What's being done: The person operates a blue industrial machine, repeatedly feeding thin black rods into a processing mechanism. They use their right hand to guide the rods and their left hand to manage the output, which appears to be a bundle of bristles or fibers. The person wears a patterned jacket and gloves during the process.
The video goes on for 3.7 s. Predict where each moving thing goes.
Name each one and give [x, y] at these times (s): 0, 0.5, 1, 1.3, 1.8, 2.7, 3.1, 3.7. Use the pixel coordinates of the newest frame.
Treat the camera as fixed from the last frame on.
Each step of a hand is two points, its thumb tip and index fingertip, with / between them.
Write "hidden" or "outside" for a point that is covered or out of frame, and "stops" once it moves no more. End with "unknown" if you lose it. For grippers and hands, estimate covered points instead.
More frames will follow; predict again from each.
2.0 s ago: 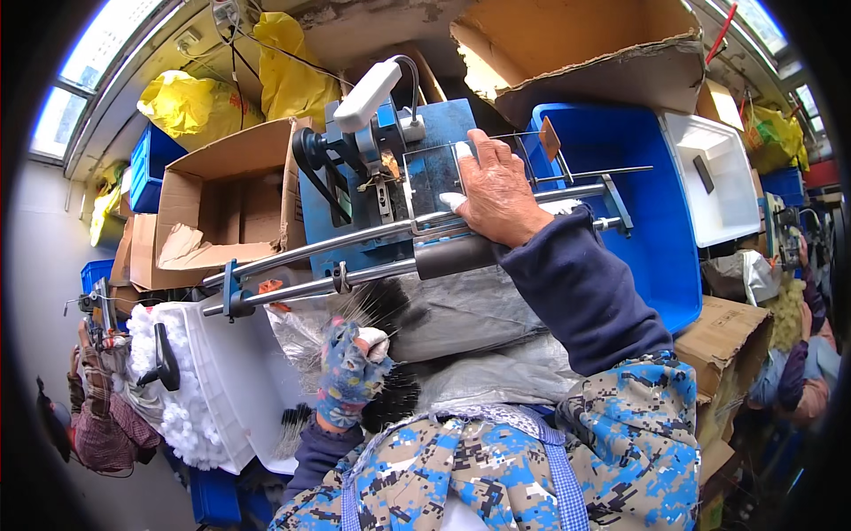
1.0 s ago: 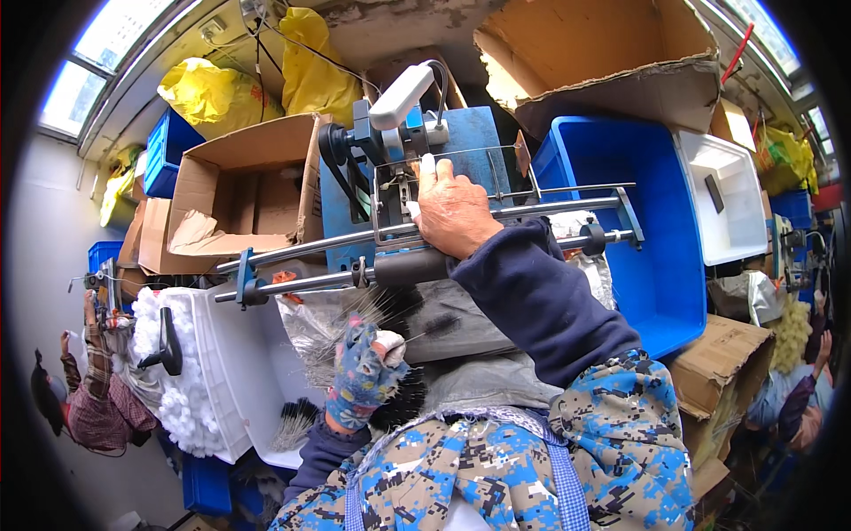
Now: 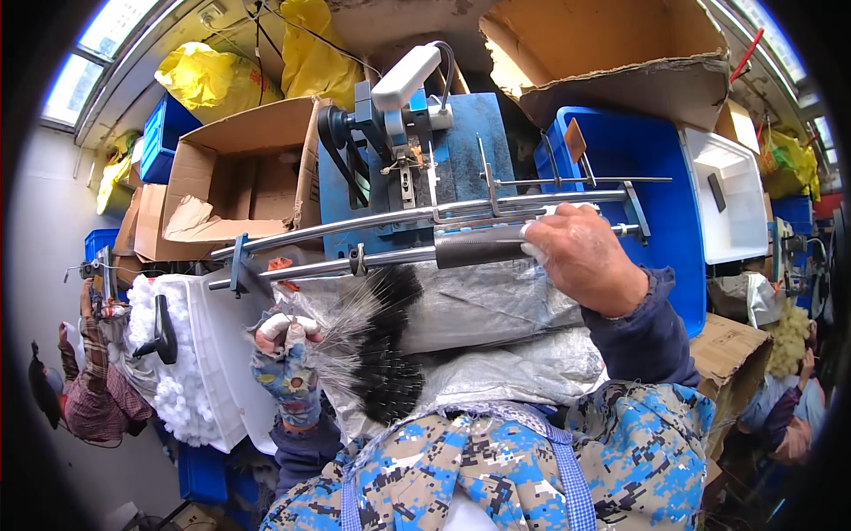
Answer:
bundle of black wire brushes: [366, 342] [378, 336] [377, 337] [382, 335] [382, 336] [390, 333] [381, 315] [382, 314]
thin wire brush with black bristles: [475, 224] [514, 144] [487, 140] stops
thin wire brush with black bristles: hidden hidden hidden hidden hidden hidden [438, 369] [448, 350]
left hand: [293, 324]/[290, 316] [346, 313]/[336, 298] [348, 326]/[345, 310] [353, 323]/[352, 307] [367, 348]/[352, 323] [388, 340]/[394, 329] [400, 371]/[404, 362] [401, 362]/[402, 353]
right hand: [542, 251]/[534, 246] [513, 173]/[496, 140] [464, 148]/[459, 144] [460, 149]/[457, 146] [459, 149]/[455, 147] [473, 181]/[489, 142] [458, 147]/[458, 144] [453, 150]/[452, 147]

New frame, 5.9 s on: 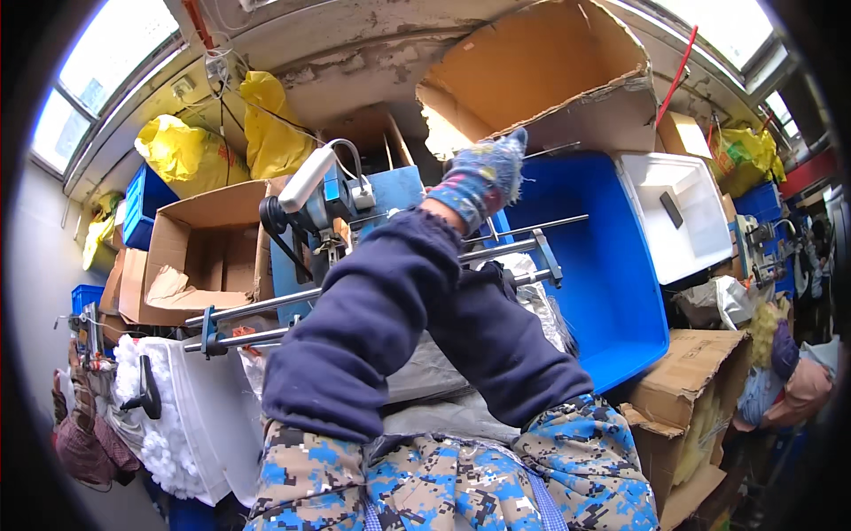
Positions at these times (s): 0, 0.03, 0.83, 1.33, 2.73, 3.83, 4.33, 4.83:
sliding metal carriage with gray foam grip: [392, 310] [392, 310] [392, 310] [392, 310] [392, 310] [391, 311] [340, 318] [384, 312]
thin wire brush with black bristles: hidden hidden hidden hidden [411, 208] [410, 208] [368, 216] [423, 203]
thin wire brush with black bristles: [539, 153] [528, 158] [501, 162] [468, 168] hidden hidden hidden hidden
left hand: [489, 167]/[489, 147] [495, 164]/[493, 144] [504, 172]/[497, 156] [426, 221]/[433, 191] [329, 316]/[325, 293] [326, 399]/[326, 376] [318, 401]/[316, 380] [315, 384]/[313, 365]
right hand: [384, 261]/[387, 234] [381, 267]/[384, 238] [406, 268]/[411, 242] [412, 259]/[419, 236] [388, 224]/[385, 221] [400, 255]/[411, 217] [353, 262]/[366, 235] [434, 216]/[430, 214]

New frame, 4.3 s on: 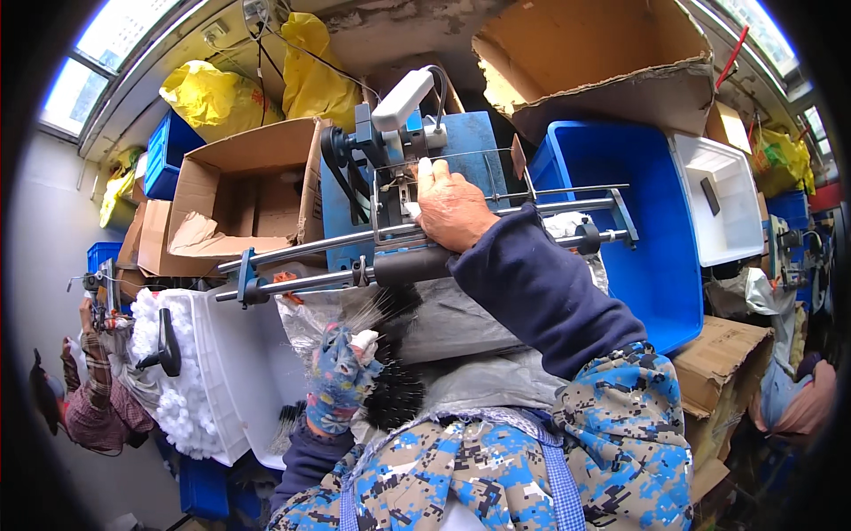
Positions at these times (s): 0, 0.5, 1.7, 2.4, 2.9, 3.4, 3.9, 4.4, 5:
sliding metal carriage with gray foam grip: [416, 263] [470, 256] [470, 256] [470, 256] [470, 256] [454, 257] [455, 257] [475, 251] [475, 251]
bundle of black wire brushes: [382, 354] [391, 348] [381, 350] [386, 339] [388, 340] [393, 339] [384, 342] [383, 337] [371, 337]
thin wire brush with black bristles: [432, 158] [492, 148] hidden hidden hidden hidden hidden hidden hidden
thin wire brush with black bristles: hidden hidden [479, 157] [481, 159] [481, 153] [463, 154] [465, 154] [504, 158] hidden
thin wire brush with black bristles: hidden hidden hidden hidden [408, 343] [414, 340] [411, 337] [408, 334] [403, 315]
left hand: [368, 359]/[369, 335] [368, 340]/[368, 318] [349, 347]/[346, 316] [381, 354]/[383, 335] [380, 351]/[388, 338] [390, 348]/[397, 340] [379, 352]/[384, 343] [386, 348]/[390, 339] [398, 356]/[392, 337]
right hand: [413, 206]/[428, 178] [503, 162]/[498, 160] [453, 166]/[450, 161] [458, 168]/[451, 165] [456, 169]/[458, 156] [444, 204]/[460, 163] [460, 208]/[467, 174] [513, 167]/[509, 166] [409, 335]/[393, 326]

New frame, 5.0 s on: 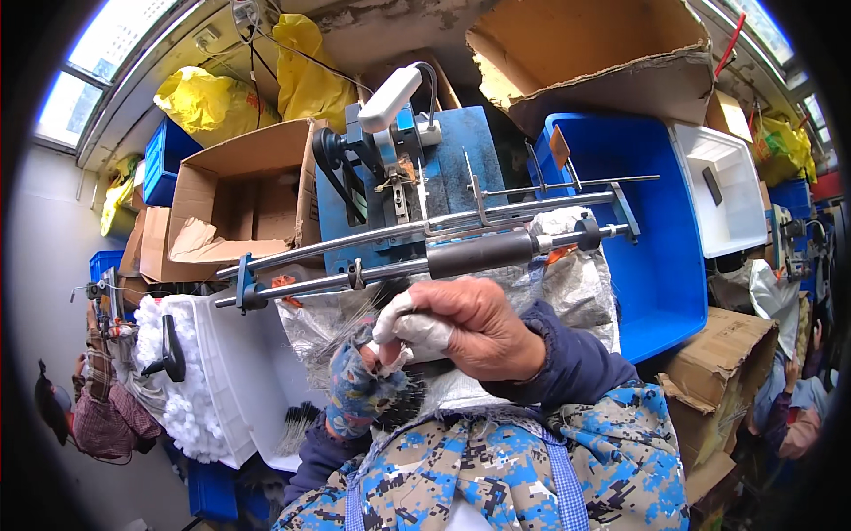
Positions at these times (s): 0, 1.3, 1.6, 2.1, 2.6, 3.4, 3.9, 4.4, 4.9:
sliding metal carriage with gray foam grip: [477, 252] [477, 252] [477, 252] [467, 256] [446, 261] [473, 254] [464, 254] stops
bundle of black wire brushes: [366, 342] [384, 350] [385, 350] [388, 346] [377, 340] [376, 337] [378, 339] [359, 333] [365, 331]
thin wire brush with black bristles: [399, 319] [471, 151] [471, 149] [474, 148] [454, 153] [475, 149] [506, 187] hidden hidden
thin wire brush with black bristles: hidden hidden hidden hidden [431, 319] [424, 323] [407, 319] [409, 297] [534, 158]
left hand: [397, 357]/[391, 338] [367, 342]/[350, 312] [367, 344]/[362, 327] [376, 342]/[378, 329] [388, 343]/[391, 336] [387, 348]/[386, 342] [372, 350]/[381, 346] [394, 360]/[394, 342] [399, 356]/[411, 347]
right hand: [401, 342]/[385, 333] [442, 167]/[439, 163] [433, 169]/[430, 166] [469, 196]/[479, 155] [440, 202]/[456, 157] [470, 175]/[479, 148] [530, 198]/[524, 201] [407, 317]/[385, 316] [486, 163]/[471, 150]

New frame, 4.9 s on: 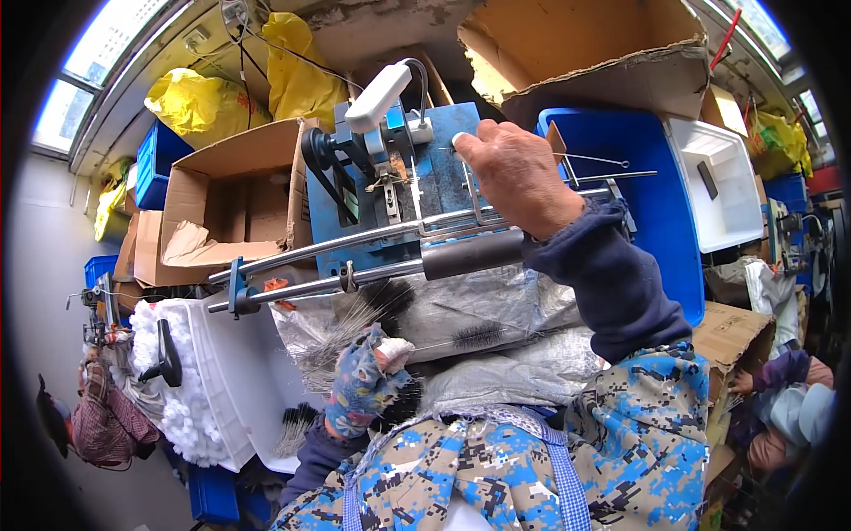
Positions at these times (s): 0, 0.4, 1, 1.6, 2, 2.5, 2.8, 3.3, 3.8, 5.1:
sliding metal carriage with gray foam grip: [472, 254] [472, 254] [472, 254] [472, 254] [472, 254] [472, 254] [472, 254] [472, 254] [472, 254] [411, 265]
thin wire brush with black bristles: [532, 154] [477, 144] [476, 147] [475, 148] [474, 147] [476, 147] [476, 147] [476, 145] [474, 144] [427, 152]
right hand: [483, 159]/[467, 146] [440, 158]/[438, 155] [442, 161]/[438, 155] [441, 162]/[437, 156] [441, 163]/[437, 158] [443, 162]/[438, 157] [442, 162]/[438, 158] [440, 161]/[436, 157] [435, 158]/[428, 157] [408, 206]/[422, 158]

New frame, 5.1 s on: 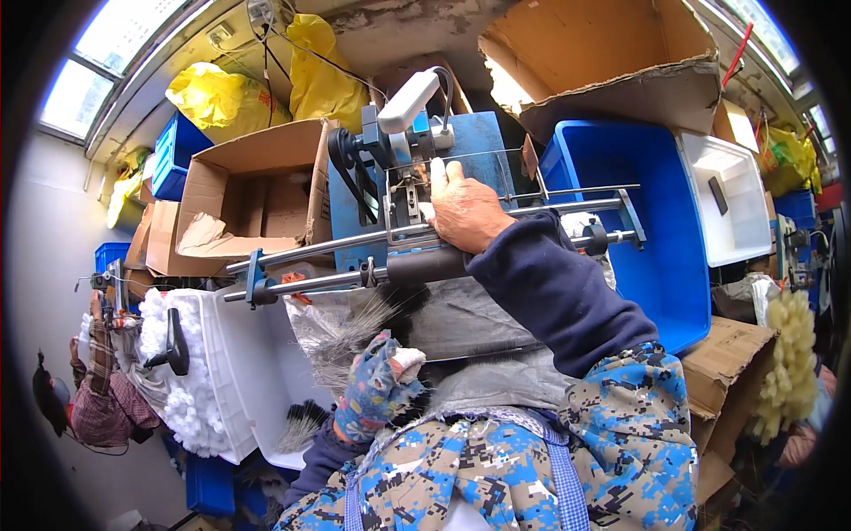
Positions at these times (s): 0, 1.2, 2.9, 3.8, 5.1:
sliding metal carriage with gray foam grip: [429, 264] [486, 255] [486, 255] [486, 255] [471, 263]
bundle of black wire brushes: [368, 329] [372, 327] [391, 347] [390, 330] [394, 349]
thin wire brush with black bristles: [468, 354] [449, 307] [490, 155] [489, 160] hidden
thin wire brush with black bristles: hidden hidden hidden [436, 332] [490, 156]
left hand: [409, 367]/[417, 358] [422, 367]/[425, 346] [382, 339]/[380, 328] [407, 347]/[408, 337] [389, 352]/[379, 322]
right hand: [426, 210]/[441, 165] [447, 330]/[419, 327] [460, 171]/[456, 165] [478, 199]/[492, 168] [462, 168]/[459, 164]

